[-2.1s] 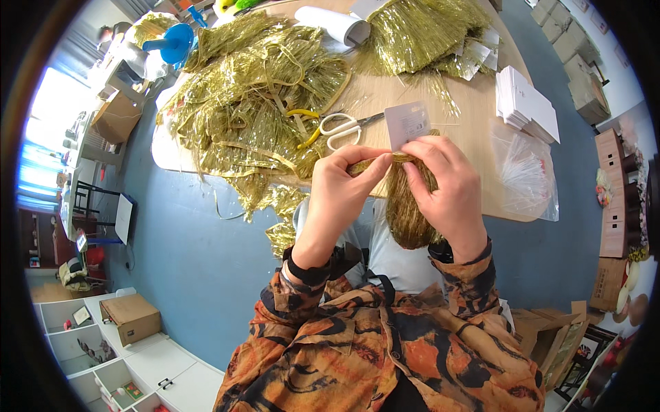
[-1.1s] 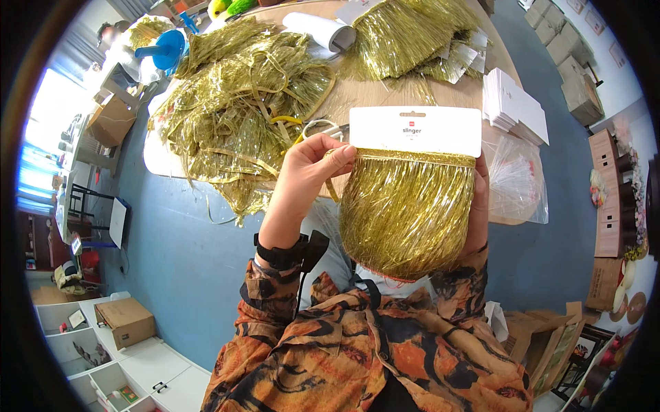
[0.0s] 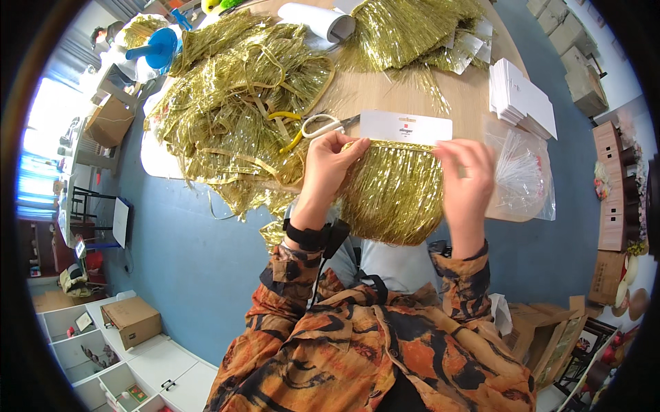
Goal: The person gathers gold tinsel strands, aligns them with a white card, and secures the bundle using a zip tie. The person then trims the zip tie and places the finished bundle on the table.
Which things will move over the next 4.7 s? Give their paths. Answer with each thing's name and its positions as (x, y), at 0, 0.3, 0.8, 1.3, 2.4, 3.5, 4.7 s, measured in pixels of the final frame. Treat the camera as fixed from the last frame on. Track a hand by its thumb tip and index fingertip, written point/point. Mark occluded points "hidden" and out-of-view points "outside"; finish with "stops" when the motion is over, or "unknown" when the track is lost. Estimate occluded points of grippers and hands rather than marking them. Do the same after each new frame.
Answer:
gold tinsel bundle: (392, 191) (373, 203) (346, 223) (389, 221) (405, 204) (390, 205) (393, 200)
white header card: (405, 128) (407, 129) (391, 140) (410, 141) (422, 147) (417, 151) (412, 146)
left hand: (365, 141)/(357, 148) (361, 149)/(358, 147) (351, 172)/(347, 165) (390, 171)/(386, 165) (380, 153)/(372, 156) (385, 164)/(370, 159) (383, 164)/(378, 164)
right hand: (432, 153)/(437, 146) (381, 157)/(384, 147) (377, 188)/(387, 170) (428, 186)/(439, 161) (440, 178)/(445, 165) (407, 184)/(405, 166) (406, 180)/(414, 150)

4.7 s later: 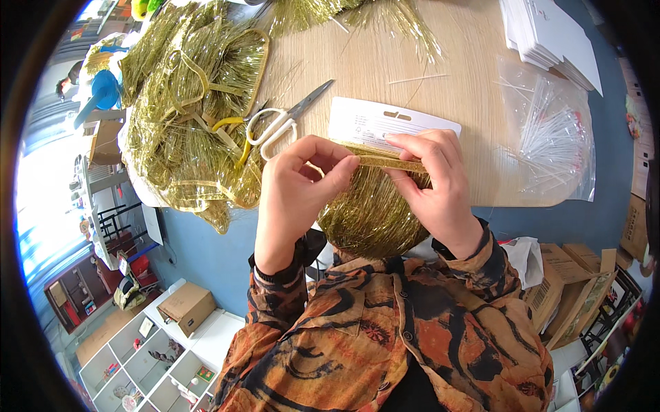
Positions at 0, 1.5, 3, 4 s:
gold tinsel bundle: (371, 208) (365, 207) (441, 266) (478, 220)
white header card: (392, 124) (392, 127) (508, 275) (521, 211)
left hand: (352, 161)/(347, 160) (350, 152)/(323, 147) (452, 212)/(465, 177) (495, 138)/(487, 122)
right hand: (392, 169)/(391, 136) (388, 169)/(373, 154) (474, 292)/(491, 265) (501, 229)/(528, 173)

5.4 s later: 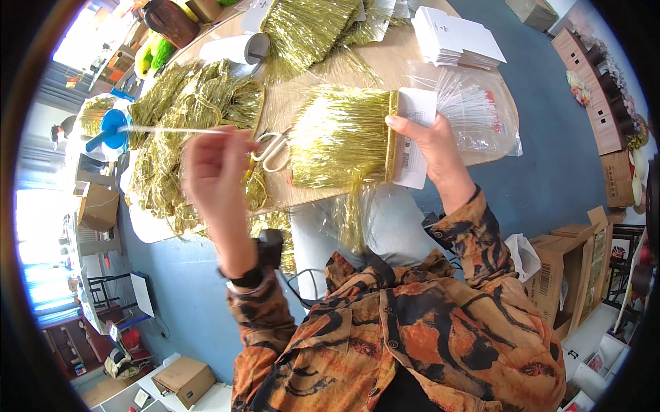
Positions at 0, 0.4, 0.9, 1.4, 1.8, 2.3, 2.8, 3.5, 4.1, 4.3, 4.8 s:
gold tinsel bundle: (340, 137) (349, 122) (338, 125) (339, 130) (338, 127) (337, 132) (333, 134) stops
white header card: (414, 142) (417, 158) (414, 161) (413, 165) (414, 162) (413, 164) (411, 165) (413, 171) stops
white zip tie: (173, 130) (343, 130) (360, 133) (364, 148) (360, 149) (368, 158) (367, 169) (348, 150) (374, 162) (379, 168) (354, 160)
left hand: (238, 135)/(232, 131) (361, 132)/(360, 130) (381, 133)/(378, 126) (388, 141)/(383, 137) (384, 139)/(380, 134) (388, 144)/(382, 140) (385, 150)/(380, 145) (378, 144)/(374, 139) (389, 150)/(383, 145) (390, 155)/(384, 149) (383, 150)/(379, 144)
right hand: (390, 117)/(391, 103) (401, 125)/(402, 115) (403, 122)/(402, 117) (401, 127)/(404, 118) (398, 126)/(405, 116) (399, 127)/(404, 116) (397, 132)/(402, 118) (401, 131)/(403, 123) stops

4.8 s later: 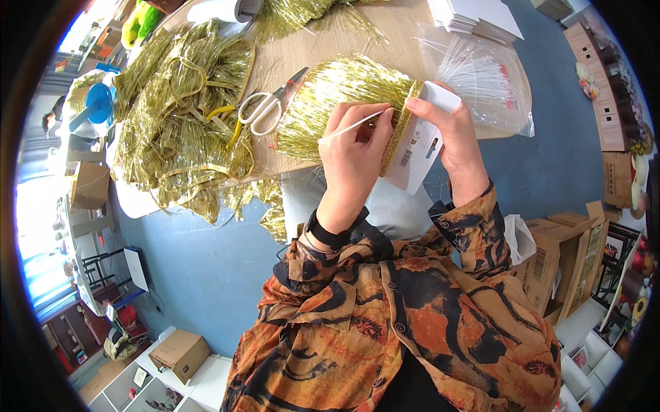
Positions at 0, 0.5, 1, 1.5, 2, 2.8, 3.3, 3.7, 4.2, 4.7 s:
white zip tie: (355, 125) (373, 147) (370, 145) (378, 148) (358, 131) (366, 161) (382, 149) (377, 142) (373, 147) (395, 156)
left hand: (388, 116)/(384, 108) (394, 122)/(390, 117) (394, 122)/(386, 121) (395, 120)/(385, 123) (393, 117)/(384, 118) (395, 132)/(387, 120) (397, 129)/(392, 119) (396, 122)/(387, 118) (395, 124)/(386, 121) (400, 126)/(390, 124)

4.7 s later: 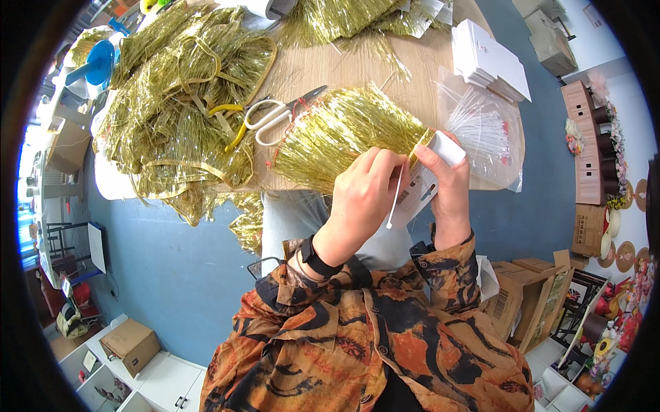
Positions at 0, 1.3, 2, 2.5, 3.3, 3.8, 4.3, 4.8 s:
gold tinsel bundle: (343, 132) (333, 119) (343, 133) (343, 131) (341, 116) (359, 95) (366, 121) (349, 129)
white header card: (420, 184) (408, 180) (407, 177) (407, 177) (410, 174) (416, 152) (391, 117) (300, 123)
white zip tie: (396, 194) (371, 147) (364, 148) (363, 147) (372, 148) (381, 109) (365, 89) (381, 106)
left hand: (405, 166)/(398, 163) (389, 150)/(380, 139) (333, 156)/(330, 163) (334, 150)/(332, 159) (382, 140)/(378, 133) (383, 114)/(374, 105) (356, 94)/(347, 88) (293, 96)/(296, 95)
right hand: (419, 147)/(424, 130) (406, 137)/(412, 126) (404, 134)/(410, 123) (403, 136)/(411, 125) (400, 128)/(411, 115) (399, 92)/(413, 86) (448, 67)/(397, 60) (378, 118)/(377, 86)

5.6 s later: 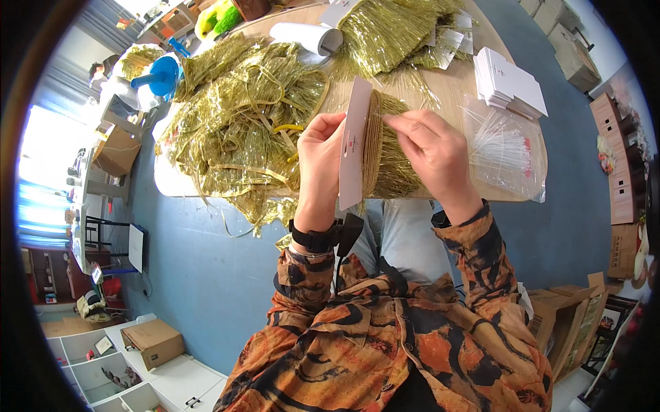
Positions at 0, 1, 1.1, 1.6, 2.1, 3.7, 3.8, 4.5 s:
gold tinsel bundle: (387, 146) (389, 153) (385, 149) (336, 144) (346, 145) stops
white header card: (355, 142) (363, 144) (364, 151) (407, 176) (407, 190) (412, 193) (412, 193) (417, 190)
white zip tie: (379, 115) (371, 117) (368, 113) (401, 143) (411, 149) (415, 152) stops
left hand: (349, 118)/(349, 118) (355, 114)/(355, 116) (358, 109)/(356, 110) (398, 147)/(390, 147) (406, 151)/(400, 152) (412, 154)/(406, 153) stops
right hand: (399, 130)/(391, 120) (402, 132)/(386, 120) (400, 131)/(388, 117) (412, 160)/(411, 148) (414, 157)/(417, 151) (416, 158)/(420, 155) (416, 158)/(420, 156) (424, 156)/(430, 152)

